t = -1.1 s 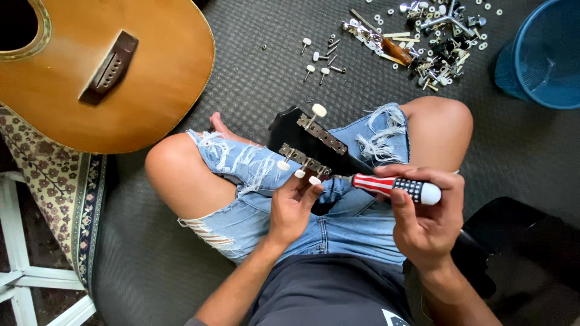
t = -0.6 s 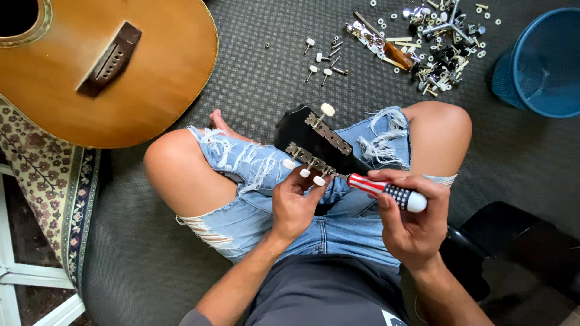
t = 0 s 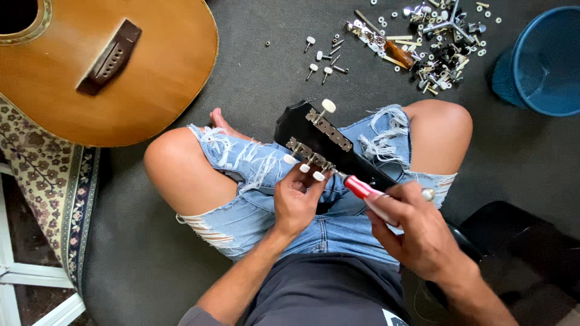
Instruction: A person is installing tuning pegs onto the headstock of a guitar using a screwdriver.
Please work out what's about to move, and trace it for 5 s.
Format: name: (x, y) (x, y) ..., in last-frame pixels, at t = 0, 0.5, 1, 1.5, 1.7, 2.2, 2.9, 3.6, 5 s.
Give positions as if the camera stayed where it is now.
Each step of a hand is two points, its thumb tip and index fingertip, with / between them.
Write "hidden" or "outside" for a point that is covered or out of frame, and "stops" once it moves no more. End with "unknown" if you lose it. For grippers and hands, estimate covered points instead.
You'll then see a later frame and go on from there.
stars-and-stripes screwdriver: (370, 196) (376, 193) (381, 192) (386, 191) (398, 180) (412, 155) (396, 166) (391, 165) (424, 160)
black guitar: (370, 174) (369, 171) (371, 171) (370, 169) (365, 167) (383, 187) (377, 179) (372, 175) (394, 190)
left hand: (329, 174)/(324, 169) (331, 172)/(326, 168) (331, 176)/(325, 170) (333, 176)/(326, 163) (328, 178)/(319, 164) (330, 178)/(320, 162) (317, 173)/(317, 165) (345, 185)/(341, 192) (316, 105)/(312, 106)
right hand: (373, 216)/(376, 197) (356, 228)/(391, 175) (376, 205)/(397, 171) (375, 195)/(394, 175) (391, 181)/(406, 165) (421, 154)/(421, 144) (371, 187)/(387, 159) (366, 187)/(378, 159) (396, 158)/(410, 159)

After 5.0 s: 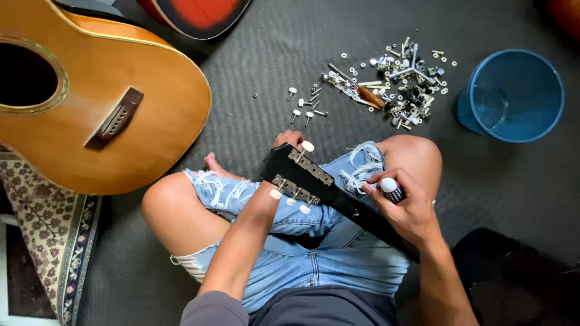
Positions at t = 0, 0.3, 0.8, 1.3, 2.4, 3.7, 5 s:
stars-and-stripes screwdriver: (391, 189) (383, 187) (401, 208) (428, 250) (358, 201) (285, 160) (356, 99)
black guitar: (367, 218) (357, 214) (359, 217) (362, 218) (316, 195) (319, 206) (330, 193)
left hand: (302, 143)/(298, 144) (300, 135)/(299, 132) (276, 164)/(288, 143) (275, 158)/(279, 173) (234, 104)/(245, 114) (239, 105)/(247, 113) (246, 100)/(250, 106)
right hand: (366, 189)/(378, 189) (358, 188)/(369, 188) (376, 221)/(391, 207) (417, 269)/(438, 255) (340, 210)/(365, 199) (271, 159)/(269, 152) (349, 109)/(355, 104)

